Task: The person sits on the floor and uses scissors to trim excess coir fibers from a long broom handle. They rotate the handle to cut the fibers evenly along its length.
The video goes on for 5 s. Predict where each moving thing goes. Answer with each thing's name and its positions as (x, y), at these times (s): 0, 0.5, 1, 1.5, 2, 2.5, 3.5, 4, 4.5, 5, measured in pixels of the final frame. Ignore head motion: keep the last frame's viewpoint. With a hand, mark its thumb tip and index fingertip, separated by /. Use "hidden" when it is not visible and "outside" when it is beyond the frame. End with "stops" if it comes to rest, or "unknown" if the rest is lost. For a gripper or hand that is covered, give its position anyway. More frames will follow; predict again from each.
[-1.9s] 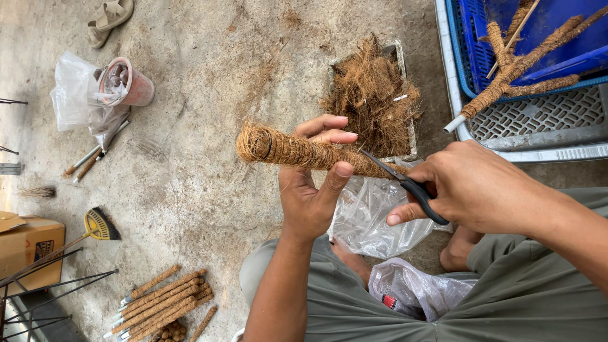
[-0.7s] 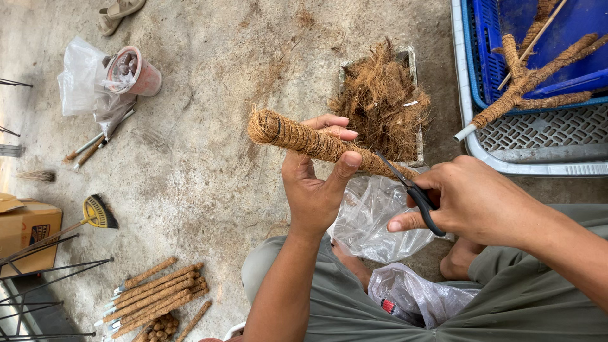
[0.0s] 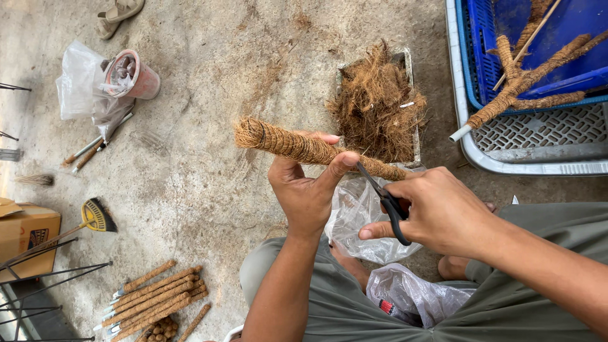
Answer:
coir-wrapped pole: (325, 154) (324, 154) (328, 160) (331, 163) (350, 167) (351, 177) (348, 175) (342, 179) (341, 175) (312, 191)
black-handled scissors: (385, 198) (384, 183) (389, 188) (390, 189) (424, 186) (428, 184) (433, 192) (434, 189) (424, 196) (406, 200)
left hand: (353, 159)/(333, 145) (360, 167)/(337, 139) (349, 175)/(343, 134) (350, 181)/(347, 133) (361, 183)/(361, 137) (359, 200)/(374, 147) (350, 193)/(372, 145) (356, 185)/(366, 129) (376, 184)/(365, 127) (298, 179)/(306, 135)
right hand: (361, 239)/(402, 213) (360, 222)/(406, 210) (365, 231)/(422, 206) (378, 244)/(430, 208) (417, 230)/(462, 212) (421, 231)/(450, 200) (412, 230)/(448, 211) (418, 217)/(441, 202) (408, 224)/(439, 207) (382, 242)/(415, 219)

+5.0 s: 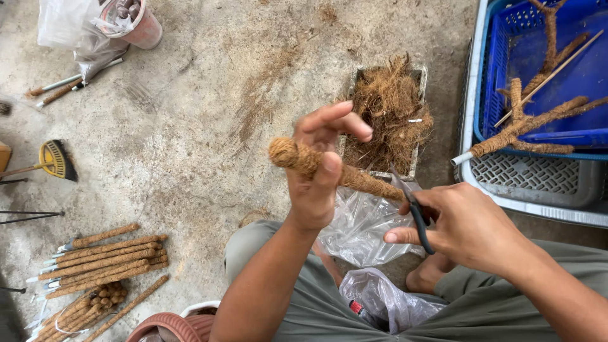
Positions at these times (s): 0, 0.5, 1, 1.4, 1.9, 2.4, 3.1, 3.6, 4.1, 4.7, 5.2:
coir-wrapped pole: (344, 175) (360, 178) (362, 181) (365, 195) (368, 196) (369, 198) (367, 199) (369, 204) (367, 196) stops
black-handled scissors: (414, 206) (398, 216) (412, 207) (403, 214) (407, 222) (403, 224) (404, 225) (400, 230) (408, 231) stops
left hand: (336, 158)/(347, 117) (351, 170)/(368, 145) (358, 177)/(377, 149) (377, 207)/(404, 168) (377, 215)/(408, 173) (371, 213)/(395, 162) (361, 216)/(394, 164) (360, 221)/(398, 178) (360, 208)/(388, 161) (365, 211)/(395, 165) (363, 209)/(390, 164)
right hand: (384, 242)/(418, 226) (374, 260)/(394, 222) (386, 251)/(425, 225) (392, 259)/(393, 212) (398, 275)/(438, 233) (397, 283)/(436, 234) (398, 280)/(426, 230) (389, 272)/(424, 245) (398, 282)/(447, 260) (395, 278)/(436, 248) (400, 289)/(448, 248)

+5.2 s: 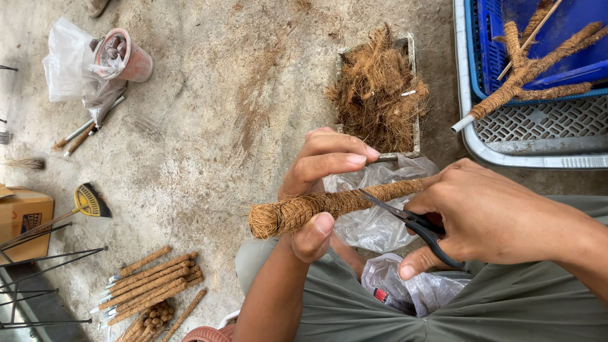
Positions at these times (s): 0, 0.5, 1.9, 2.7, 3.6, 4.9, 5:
coir-wrapped pole: (338, 202) (342, 207) (360, 208) (364, 224) (379, 256) (352, 190) (352, 190)
black-handled scissors: (408, 219) (412, 235) (416, 228) (417, 233) (437, 233) (394, 214) (391, 212)
left hand: (331, 218)/(355, 162) (347, 223)/(372, 175) (346, 229)/(376, 182) (344, 257)/(390, 208) (378, 290)/(426, 243) (236, 227)/(288, 186) (237, 228)/(289, 187)
right hand: (403, 282)/(451, 231) (408, 297)/(470, 267) (406, 279)/(438, 241) (411, 286)/(444, 247) (449, 283)/(486, 228) (379, 275)/(429, 233) (377, 271)/(426, 229)

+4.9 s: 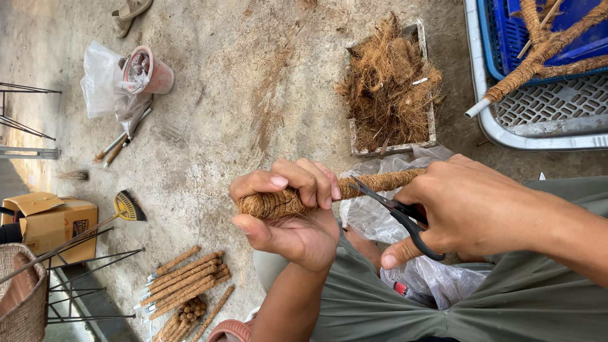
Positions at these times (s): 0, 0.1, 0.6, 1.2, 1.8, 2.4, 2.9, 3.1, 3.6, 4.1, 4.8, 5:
coir-wrapped pole: (342, 188) (342, 188) (340, 187) (340, 194) (341, 197) (339, 197) (331, 179) (319, 173) (360, 147) (390, 99) (433, 135) (400, 128)
black-handled scissors: (396, 208) (393, 206) (405, 205) (398, 208) (409, 201) (413, 201) (408, 187) (403, 189) (398, 154) (409, 117) (455, 152) (420, 151)
left hand: (233, 229)/(281, 188) (234, 230)/(282, 189) (225, 225)/(279, 193) (222, 227)/(281, 205) (228, 232)/(292, 219) (221, 232)/(286, 222) (218, 201)/(285, 191) (237, 185)/(294, 163) (312, 146)/(328, 103) (17, 284)/outside (113, 258)/(42, 197) (146, 262)/(76, 203)
right hand: (382, 270)/(434, 225) (380, 266)/(431, 221) (398, 259)/(452, 237) (391, 258)/(437, 225) (415, 257)/(467, 220) (418, 255)/(472, 221) (399, 231)/(455, 213) (392, 231)/(449, 216) (363, 173)/(368, 135) (367, 136)/(382, 111) (414, 171)/(433, 150) (378, 163)/(392, 136)

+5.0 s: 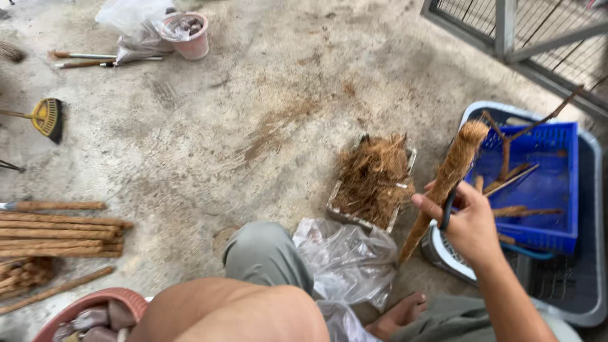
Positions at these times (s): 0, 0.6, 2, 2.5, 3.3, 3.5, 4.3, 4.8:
coir-wrapped pole: (443, 186) (424, 198) (417, 194) (422, 201) (411, 197) (401, 194) (400, 195) (412, 204)
black-handled scissors: (447, 206) (436, 210) (434, 246) (443, 239) (433, 238) (424, 234) (412, 246) (418, 252)
left hand: (393, 124)/(371, 65) (431, 169)/(409, 117) (446, 198)/(422, 173) (445, 200)/(422, 176) (438, 183)/(409, 178) (425, 179)/(399, 175) (428, 179)/(391, 179) (442, 193)/(403, 184)
right hand: (417, 200)/(428, 191) (407, 213)/(413, 200) (391, 263)/(409, 262) (416, 270)/(466, 283) (405, 259)/(431, 266) (404, 256)/(428, 263) (378, 270)/(425, 282) (380, 273)/(426, 287)

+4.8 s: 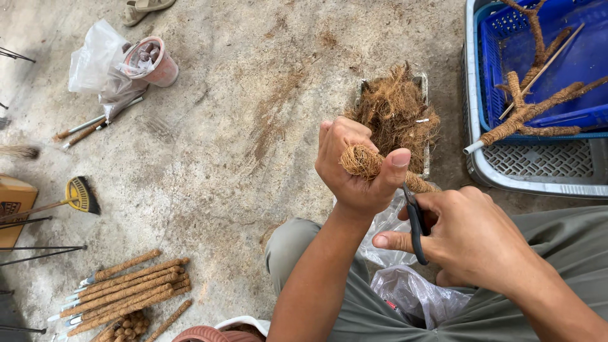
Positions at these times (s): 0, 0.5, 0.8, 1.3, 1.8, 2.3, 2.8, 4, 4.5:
coir-wrapped pole: (382, 171) (386, 168) (381, 156) (373, 189) (384, 186) (338, 168) (352, 171) (374, 192) (364, 180)
black-handled scissors: (413, 213) (415, 208) (444, 193) (461, 146) (436, 128) (493, 88) (444, 120) (462, 155) (448, 166)
left hand: (408, 150)/(369, 150) (388, 165)/(367, 146) (382, 147)/(378, 130) (340, 156)/(390, 147) (357, 152)/(406, 149) (306, 89)/(378, 100) (343, 105)/(394, 143) (392, 156)/(385, 203) (368, 133)/(382, 187)
right hand: (379, 247)/(432, 246) (395, 244)/(437, 249) (409, 219)/(443, 223) (443, 215)/(458, 160) (432, 191)/(452, 132) (477, 170)/(488, 104) (442, 196)/(450, 136) (483, 217)/(482, 158) (449, 234)/(449, 185)

